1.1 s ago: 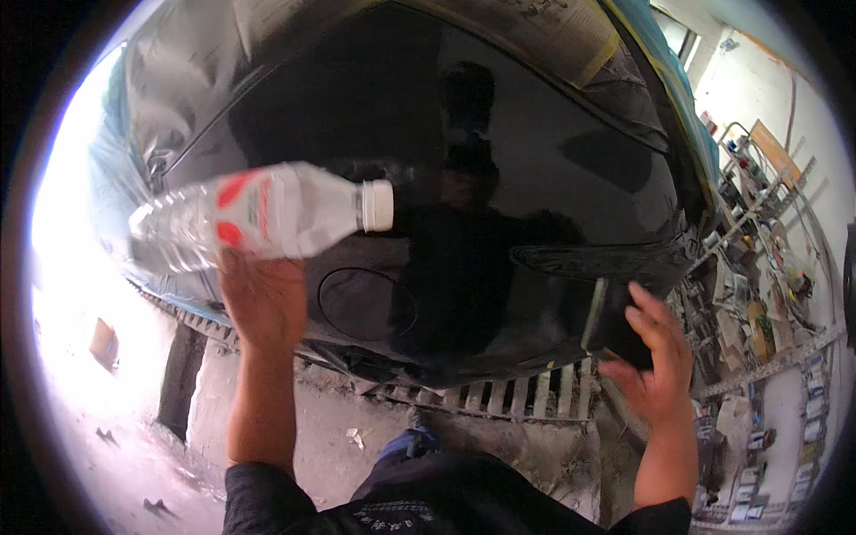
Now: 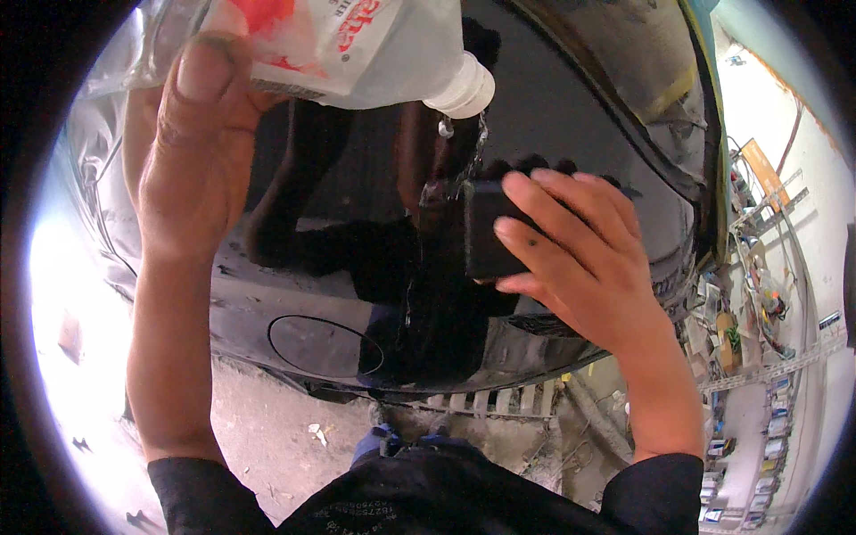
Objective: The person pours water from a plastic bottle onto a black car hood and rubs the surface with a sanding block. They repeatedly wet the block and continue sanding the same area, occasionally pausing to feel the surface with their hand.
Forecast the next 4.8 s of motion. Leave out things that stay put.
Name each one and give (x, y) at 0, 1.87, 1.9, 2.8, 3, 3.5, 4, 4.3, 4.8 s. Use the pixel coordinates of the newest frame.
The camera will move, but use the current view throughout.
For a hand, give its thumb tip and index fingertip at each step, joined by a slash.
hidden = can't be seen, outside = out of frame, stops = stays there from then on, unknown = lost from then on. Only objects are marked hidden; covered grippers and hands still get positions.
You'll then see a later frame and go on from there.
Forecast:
clear plastic water bottle with red label: (301, 47) (328, 65) (332, 67) (335, 58) (340, 68) (340, 52) (340, 62) (299, 59) (145, 305)
black sanding block: (515, 230) (526, 248) (526, 246) (493, 198) (537, 243) (488, 194) (525, 241) (491, 210) (521, 248)
left hand: (129, 127)/(175, 73) (194, 63)/(201, 1) (202, 59)/outside (172, 119)/(218, 70) (195, 99)/(232, 52) (215, 109)/(210, 79) (185, 46)/(230, 40) (148, 147)/(188, 88) (111, 344)/(122, 300)
right hand: (521, 283)/(513, 232) (515, 280)/(505, 228) (521, 285)/(513, 235) (506, 260)/(488, 202) (543, 290)/(533, 241) (509, 255)/(486, 201) (533, 288)/(519, 242) (503, 265)/(482, 210) (528, 297)/(512, 253)

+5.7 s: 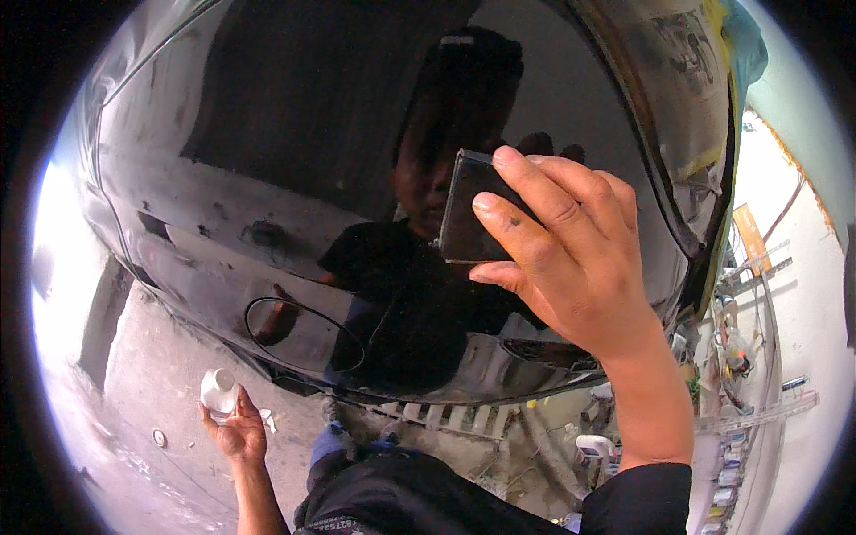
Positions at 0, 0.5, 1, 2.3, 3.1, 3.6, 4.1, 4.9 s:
clear plastic water bottle with red label: (219, 393) (218, 397) (222, 400) (157, 366) (375, 22) (308, 48) (267, 53) (274, 50)
black sanding block: (490, 209) (522, 258) (530, 261) (506, 202) (495, 216) (536, 273) (494, 206) (482, 195)
left hand: (199, 400)/(218, 381) (196, 401)/(214, 380) (200, 404)/(217, 384) (136, 384)/(146, 341) outside/(300, 6) (194, 74)/(220, 126) (154, 93)/(199, 70) (204, 47)/(236, 50)
right hand: (488, 269)/(487, 211) (513, 309)/(523, 252) (524, 313)/(536, 260) (505, 264)/(514, 192) (500, 275)/(496, 204) (526, 312)/(535, 260) (494, 269)/(497, 196) (496, 265)/(491, 187)

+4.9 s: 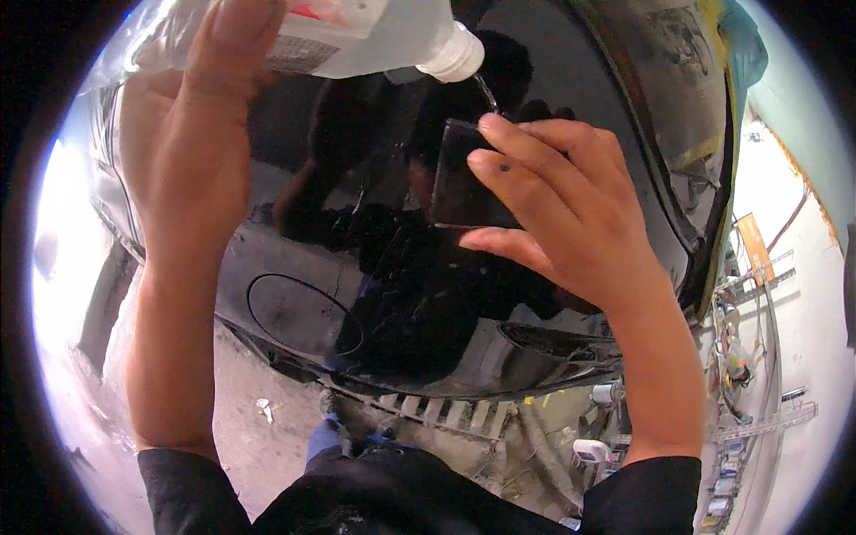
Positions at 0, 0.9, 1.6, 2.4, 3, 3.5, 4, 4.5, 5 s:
clear plastic water bottle with red label: (294, 33) (263, 33) (296, 23) (313, 27) (327, 24) (270, 25) (130, 189) (174, 376) (224, 393)
black sanding block: (481, 177) (510, 222) (498, 185) (497, 219) (488, 190) (480, 190) (529, 255) (516, 224) (501, 170)
left hand: (233, 24)/(258, 33) (176, 31)/(231, 6) (180, 45)/(226, 21) (248, 6)/(275, 22) (188, 45)/(231, 27) (153, 49)/(201, 14) (72, 244)/(91, 195) (157, 387)/(174, 360) (200, 396)/(219, 378)
right hand: (494, 248)/(489, 167) (510, 279)/(514, 210) (500, 245)/(506, 172) (491, 271)/(494, 202) (485, 250)/(484, 168) (478, 253)/(479, 174) (524, 307)/(540, 248) (516, 282)/(528, 213) (503, 234)/(510, 155)

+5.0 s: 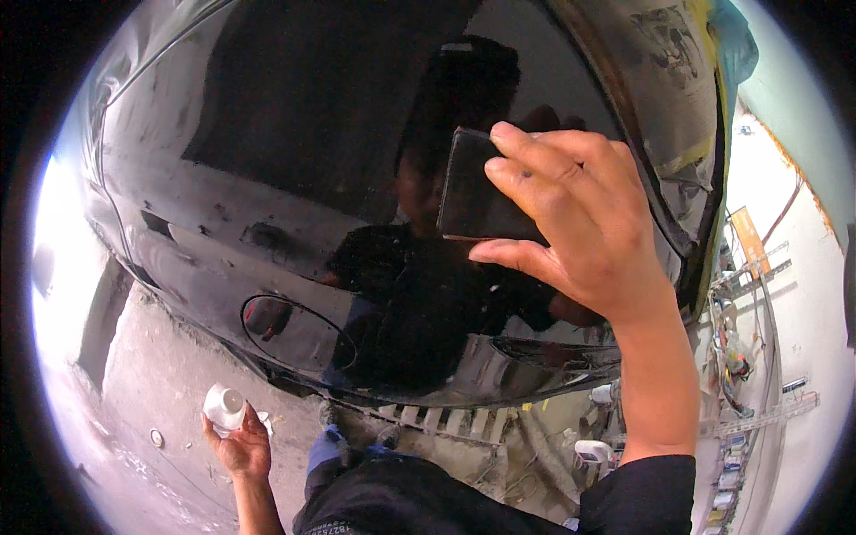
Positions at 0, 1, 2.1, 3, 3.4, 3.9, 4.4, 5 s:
clear plastic water bottle with red label: (225, 408) (224, 407) (214, 400) (190, 380) (125, 274) (324, 27) (343, 6) (292, 35)
black sanding block: (490, 187) (515, 256) (497, 266) (508, 234) (509, 230) (477, 174) (502, 215) (468, 199)
left hand: (201, 411)/(220, 393) (200, 411)/(221, 389) (193, 404)/(210, 382) (168, 387)/(184, 362) (86, 304)/(99, 259) (235, 32)/(211, 139) unknown
right hand: (494, 251)/(498, 174) (513, 308)/(528, 245) (493, 316)/(499, 257) (509, 290)/(519, 223) (508, 286)/(515, 215) (483, 241)/(480, 159) (502, 273)/(510, 205) (476, 260)/(475, 185)

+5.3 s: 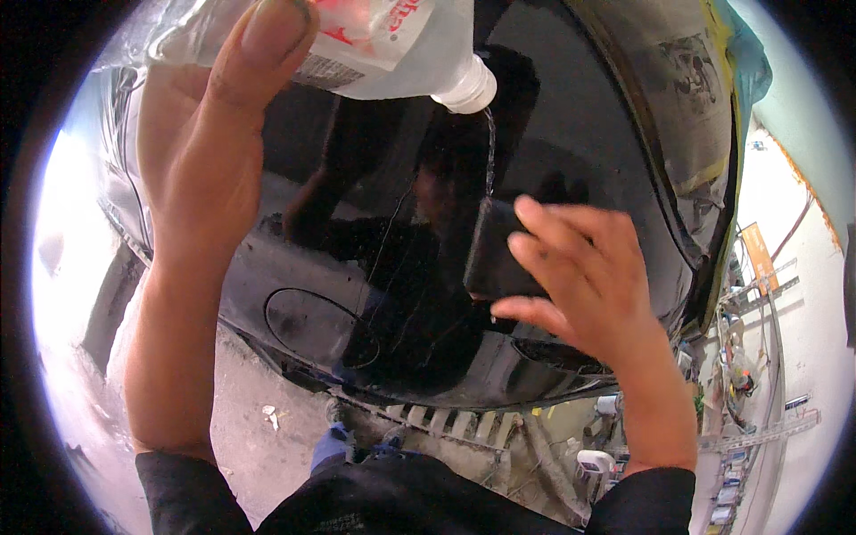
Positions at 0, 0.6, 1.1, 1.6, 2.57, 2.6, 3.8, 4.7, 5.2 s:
clear plastic water bottle with red label: (325, 43) (294, 42) (312, 37) (334, 33) (344, 19) (348, 17) (353, 27) (341, 17) (337, 17)
black sanding block: (512, 251) (469, 203) (524, 265) (521, 221) (535, 253) (544, 265) (527, 261) (495, 186) (508, 208)
left hand: (265, 31)/(297, 21) (157, 97)/(197, 64) (180, 72)/(225, 28) (280, 25)/(302, 26) (213, 38)/(254, 22) (206, 42)/(253, 15) outside (204, 27)/(255, 13) (208, 42)/(248, 51)
right hand: (509, 305)/(517, 247) (477, 270)/(469, 198) (519, 305)/(524, 249) (518, 279)/(526, 213) (535, 297)/(544, 239) (542, 315)/(552, 264) (523, 313)/(530, 257) (497, 250)/(496, 174) (508, 273)/(513, 206)

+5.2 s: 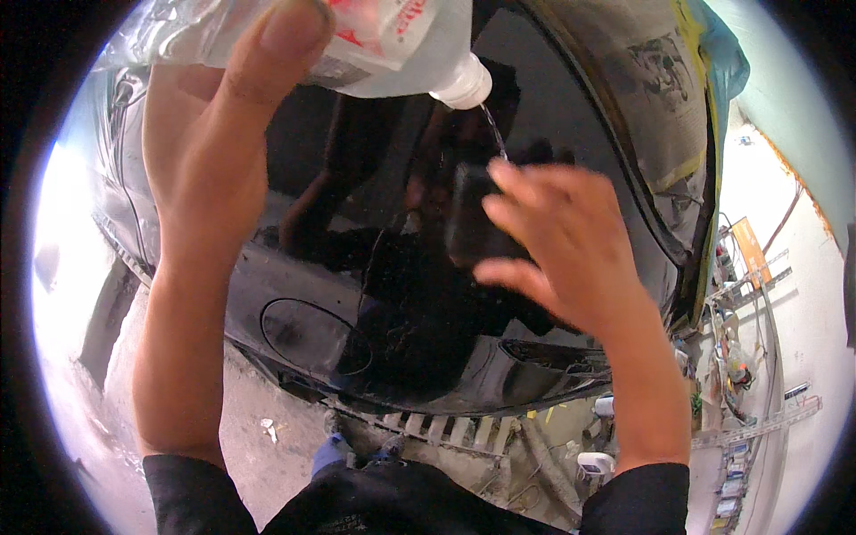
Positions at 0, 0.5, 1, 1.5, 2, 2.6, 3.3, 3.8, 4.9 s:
clear plastic water bottle with red label: (332, 40) (337, 55) outside (197, 187) (376, 446) (537, 466) (528, 477) (529, 470) (519, 485)
black sanding block: (494, 217) (519, 271) (656, 262) (656, 451) (594, 463) (564, 489) (549, 480) (554, 478) (544, 490)
left hand: (213, 62)/(249, 71) (288, 29)/(269, 4) outside/(324, 25) (146, 228)/(161, 192) (348, 444)/(375, 431) (536, 446)/(551, 461) (544, 452)/(547, 416) (554, 266)/(568, 174) (504, 324)/(505, 215)
right hand: (496, 278)/(497, 215) (516, 319)/(521, 268) (608, 312)/(682, 235) (681, 445)/(690, 426) (619, 451)/(599, 439) (588, 473)/(554, 463) (566, 470)/(549, 463) (569, 470)/(558, 462) (567, 479)/(549, 474)

